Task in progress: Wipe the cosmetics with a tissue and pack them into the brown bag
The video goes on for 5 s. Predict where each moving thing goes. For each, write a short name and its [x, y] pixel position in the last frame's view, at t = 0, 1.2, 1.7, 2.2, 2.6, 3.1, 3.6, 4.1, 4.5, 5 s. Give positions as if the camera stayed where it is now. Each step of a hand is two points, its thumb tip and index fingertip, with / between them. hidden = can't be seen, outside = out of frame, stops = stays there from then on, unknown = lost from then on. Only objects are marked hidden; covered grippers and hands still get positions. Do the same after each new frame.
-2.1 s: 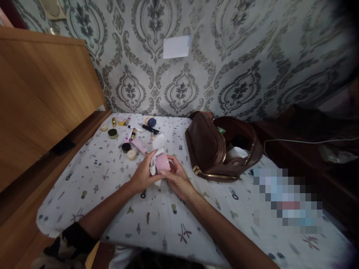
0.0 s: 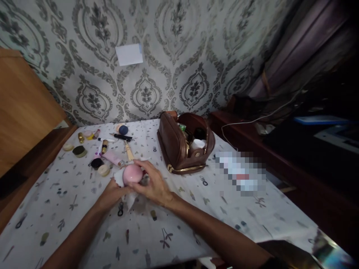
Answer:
white tissue: [121, 182] hidden [156, 186] [155, 186] [147, 191] [131, 188] [76, 158] [89, 162] [103, 166] [124, 176]
pink jar: [132, 176] [202, 130] [197, 137] [193, 144] [193, 144] hidden hidden hidden hidden hidden
small dark green jar: [80, 151] [80, 151] [80, 151] [80, 151] [80, 151] [80, 151] [80, 151] [93, 155] [111, 160] [135, 173]
right hand: [129, 184]/[131, 160] [194, 137]/[192, 124] [187, 150]/[185, 144] [194, 130]/[196, 133] [191, 154]/[208, 165] [157, 179]/[172, 183] [128, 170]/[139, 181] [124, 174]/[131, 183] [126, 170]/[122, 171] [138, 173]/[138, 170]

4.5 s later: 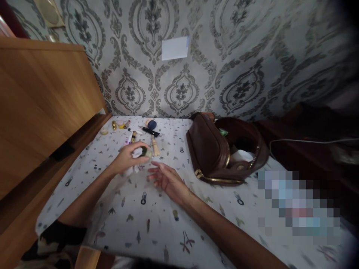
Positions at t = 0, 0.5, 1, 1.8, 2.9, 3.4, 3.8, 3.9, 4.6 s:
white tissue: [137, 155] [156, 170] [156, 178] hidden [152, 121] [152, 179] [177, 194] [176, 192] [156, 171]
small dark green jar: [145, 152] [168, 170] [163, 175] [142, 139] stops
beige jar with blue lid: [151, 124] [151, 124] [151, 124] [151, 124] [155, 122] [170, 170] stops
left hand: [149, 156]/[149, 149] [161, 170]/[163, 159] [169, 182]/[166, 168] [145, 137]/[144, 132] [158, 123]/[153, 118] [165, 161]/[163, 160] [178, 196]/[185, 183] [180, 195]/[186, 183] [157, 168]/[162, 160]
right hand: [160, 165]/[152, 165] [170, 171]/[169, 168] [168, 173]/[161, 176] [172, 171]/[165, 172] [177, 168]/[171, 168] [164, 180]/[171, 160] unknown

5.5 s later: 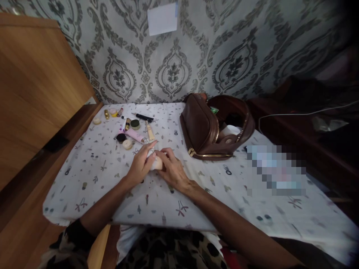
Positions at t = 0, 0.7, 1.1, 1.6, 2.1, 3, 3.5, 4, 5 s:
white tissue: [151, 155] [144, 151] [149, 154] [151, 156] [141, 157] [138, 149] [146, 164] [148, 154] hidden
beige jar with blue lid: [157, 162] [155, 155] [156, 149] [156, 154] [151, 157] [149, 159] [153, 163] [167, 156] [248, 89]
left hand: [154, 153]/[158, 141] [145, 143]/[151, 135] [154, 153]/[150, 136] [160, 160]/[155, 140] [143, 142]/[148, 145] [140, 143]/[150, 148] [154, 160]/[155, 153] [156, 148]/[157, 140] [203, 111]/[223, 109]
right hand: [160, 166]/[152, 152] [150, 166]/[154, 148] [157, 159]/[158, 151] [162, 154]/[157, 148] [162, 153]/[154, 145] [153, 162]/[154, 155] [159, 152]/[151, 163] [170, 174]/[172, 147] [247, 95]/[254, 78]

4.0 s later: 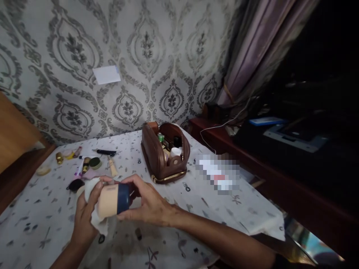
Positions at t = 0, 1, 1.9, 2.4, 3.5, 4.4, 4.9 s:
beige jar with blue lid: [114, 200] [174, 122] [156, 132] [154, 131] [155, 129] [157, 131] [158, 132]
left hand: [104, 192]/[107, 182] [149, 141]/[165, 136] [153, 142]/[167, 137] [153, 143]/[167, 136] [145, 143]/[161, 132] [140, 147]/[153, 136] [139, 148]/[154, 136]
right hand: [114, 223]/[121, 186] [175, 125]/[176, 114] [161, 135]/[157, 132] [159, 135]/[153, 132] [159, 135]/[155, 131] [165, 138]/[159, 135] [165, 141]/[161, 140]

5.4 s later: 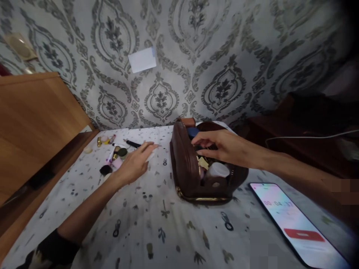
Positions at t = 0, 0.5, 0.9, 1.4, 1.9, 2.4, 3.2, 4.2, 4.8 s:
white tissue: hidden hidden hidden hidden [105, 200] [101, 211] [123, 202] [115, 204] [115, 210]
pink tube with silver cap: [117, 164] [117, 164] [117, 164] [122, 178] [128, 198] [139, 200] [132, 178] [128, 200] [131, 193]
left hand: [142, 162]/[159, 146] [95, 142]/[95, 145] [112, 146]/[113, 146] [127, 175]/[129, 171] [113, 178]/[113, 173] [119, 185]/[110, 195] [115, 173]/[128, 175] [100, 169]/[111, 179] [112, 176]/[121, 176]
right hand: [196, 151]/[191, 147] [196, 143]/[194, 138] [144, 185]/[140, 188] [133, 192]/[137, 189] [123, 215]/[123, 209] [133, 218]/[135, 202] [125, 197]/[129, 191] [110, 239]/[119, 195] [114, 218]/[119, 208]

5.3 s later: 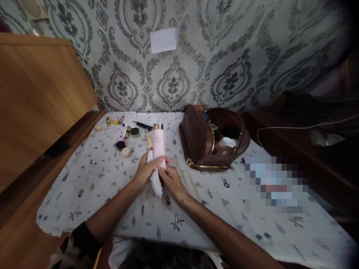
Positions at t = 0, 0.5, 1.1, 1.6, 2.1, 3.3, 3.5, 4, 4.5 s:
white tissue: [155, 178] [161, 182] [155, 173] [150, 171] [166, 188] [166, 149] [166, 143] [189, 157] [230, 170]
pink tube with silver cap: [159, 146] [168, 152] [159, 183] [159, 184] [179, 152] [179, 160] [180, 156] [199, 141] [268, 158]
left hand: [166, 157]/[163, 156] [169, 165]/[165, 157] [154, 151]/[152, 146] [148, 145]/[153, 151] [177, 168]/[175, 161] unknown
right hand: [154, 166]/[158, 178] [168, 154]/[165, 152] [160, 161]/[153, 169] [151, 170]/[150, 168] [178, 150]/[183, 144] [181, 181]/[189, 181] [184, 174]/[189, 175] [216, 163]/[215, 159] [312, 139]/[293, 149]

